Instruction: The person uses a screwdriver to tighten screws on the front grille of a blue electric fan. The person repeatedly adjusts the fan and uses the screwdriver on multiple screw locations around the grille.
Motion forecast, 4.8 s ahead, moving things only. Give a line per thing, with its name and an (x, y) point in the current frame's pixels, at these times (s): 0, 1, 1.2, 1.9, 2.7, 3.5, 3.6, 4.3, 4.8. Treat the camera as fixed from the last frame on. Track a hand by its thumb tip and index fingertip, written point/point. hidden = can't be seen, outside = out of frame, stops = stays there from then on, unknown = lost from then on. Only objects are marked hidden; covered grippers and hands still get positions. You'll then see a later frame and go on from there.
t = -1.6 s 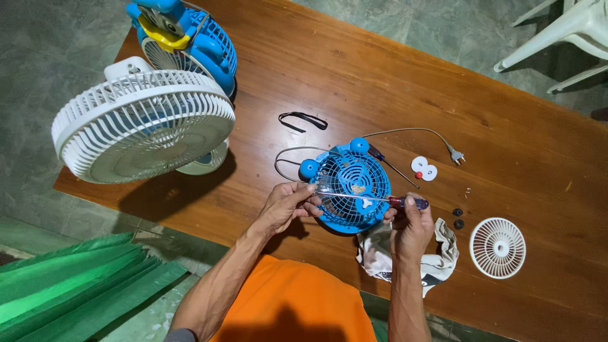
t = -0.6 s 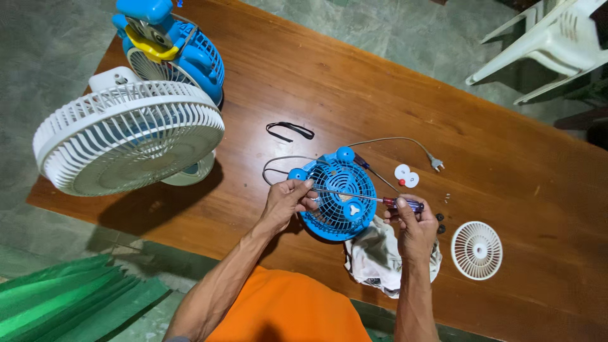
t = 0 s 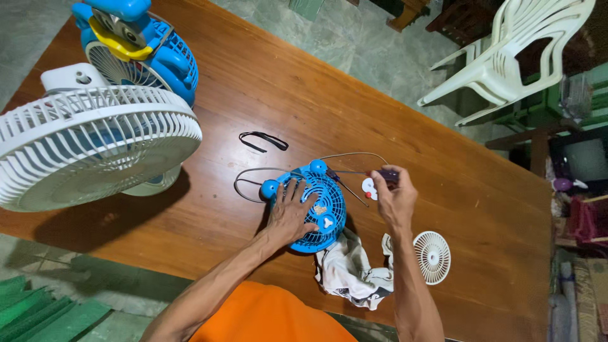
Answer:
screwdriver with red and purple handle: (369, 173) (352, 165) (347, 161) (337, 158) (339, 157) hidden hidden hidden hidden
right hand: (375, 173)/(384, 168) (356, 164)/(366, 159) (349, 164)/(355, 155) (342, 155)/(354, 152) (342, 151)/(356, 153) (340, 150)/(352, 150) (338, 150)/(353, 151) (338, 153)/(350, 146) (335, 150)/(348, 148)

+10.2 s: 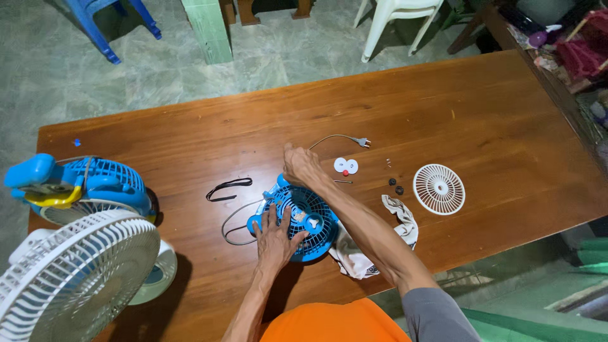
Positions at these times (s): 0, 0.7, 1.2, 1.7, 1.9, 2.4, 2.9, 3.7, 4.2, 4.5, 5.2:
screwdriver with red and purple handle: hidden (315, 166) (374, 202) (410, 200) (425, 195) (431, 182) (429, 177) (410, 188) (383, 208) (376, 219) (363, 238)
left hand: (307, 234)/(287, 207) (304, 235)/(285, 208) (350, 224)/(343, 213) (390, 209)/(384, 206) (394, 201)/(388, 200) (392, 169)/(388, 168) (394, 165)/(392, 162) (378, 184)/(376, 187) (327, 239)/(331, 238) (319, 253)/(326, 252) (309, 267)/(318, 267)
right hand: (288, 165)/(292, 154) (321, 168)/(326, 164) (393, 208)/(382, 205) (430, 208)/(420, 206) (444, 206)/(434, 201) (450, 194)/(442, 191) (450, 187)/(441, 183) (435, 194)/(426, 191) (405, 204)/(400, 203) (392, 205)/(387, 208) (378, 220)/(375, 224)

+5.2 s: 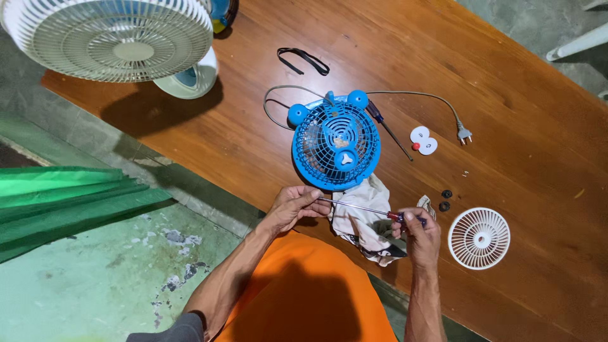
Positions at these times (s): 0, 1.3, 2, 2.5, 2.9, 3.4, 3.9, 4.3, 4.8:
small blue fan with round ears: (335, 143) (346, 155) (356, 153) (356, 153) (352, 152) (346, 145) (339, 137) (334, 135) (325, 132)
screwdriver with red and purple handle: (380, 213) (372, 216) (386, 213) (376, 204) (361, 198) (369, 191) (388, 200) (407, 210) (422, 207)
left hand: (316, 192)/(323, 198) (298, 180)/(314, 191) (317, 177)/(319, 170) (315, 177)/(318, 169) (315, 180)/(317, 168) (308, 174)/(312, 170) (313, 171)/(315, 169) (328, 176)/(328, 174) (344, 178)/(340, 172)
right hand: (409, 214)/(402, 213) (392, 225)/(391, 216) (406, 226)/(406, 217) (382, 211)/(386, 203) (361, 203)/(367, 196) (388, 202)/(387, 194) (411, 215)/(409, 207) (431, 223)/(428, 215) (451, 220)/(446, 212)

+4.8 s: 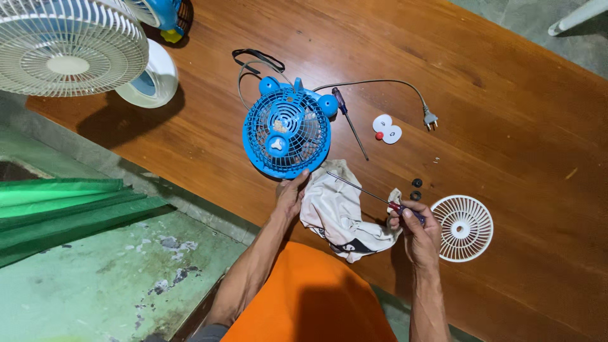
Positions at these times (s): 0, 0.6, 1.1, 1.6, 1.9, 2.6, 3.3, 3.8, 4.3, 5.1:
small blue fan with round ears: (287, 130) (287, 133) (286, 131) (291, 131) (300, 129) (307, 136) (301, 138) (289, 132) stops
screwdriver with red and purple handle: (382, 200) (393, 195) (391, 185) (398, 182) (395, 183) (401, 180) stops
left hand: (307, 174)/(304, 169) (310, 171)/(310, 168) (292, 176)/(293, 175) (320, 175)/(321, 178) (309, 170)/(302, 168) (333, 156)/(308, 112) (331, 149)/(296, 106) (309, 140)/(292, 113) (322, 165)/(319, 133) (327, 167)/(322, 139)
right hand: (407, 212)/(404, 204) (418, 205)/(414, 197) (412, 198)/(411, 190) (407, 201)/(409, 196) (402, 200)/(406, 196) (399, 196)/(411, 191) (341, 147)/(331, 147) (324, 149)/(319, 150) (323, 146)/(316, 144) (326, 151)/(317, 143)

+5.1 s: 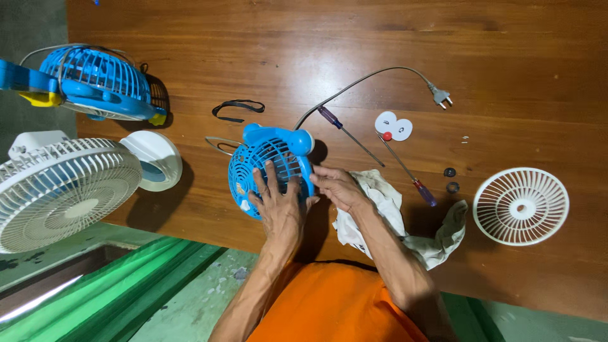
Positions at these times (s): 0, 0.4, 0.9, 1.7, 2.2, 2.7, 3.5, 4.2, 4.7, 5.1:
small blue fan with round ears: (271, 173) (286, 171) (275, 172) (270, 181) (270, 181) (276, 186) (296, 180) stops
screwdriver with red and purple handle: (409, 172) (409, 172) (393, 166) (396, 171) (401, 183) (389, 209) (329, 239) (294, 234) (292, 230) (288, 226)
left hand: (314, 201)/(296, 177) (298, 201)/(281, 174) (295, 196)/(278, 178) (332, 234)/(331, 226) (252, 228)/(250, 222) (256, 199)/(259, 191) (286, 209)/(289, 196) (285, 212)/(287, 199) stops
right hand: (314, 177)/(305, 169) (328, 168)/(328, 158) (377, 170)/(380, 159) (402, 201)/(410, 192) (412, 212)/(419, 200) (387, 251)/(393, 236) (296, 267)/(308, 253) (258, 259)/(265, 246) (260, 254)/(266, 245) (261, 250)/(261, 238)

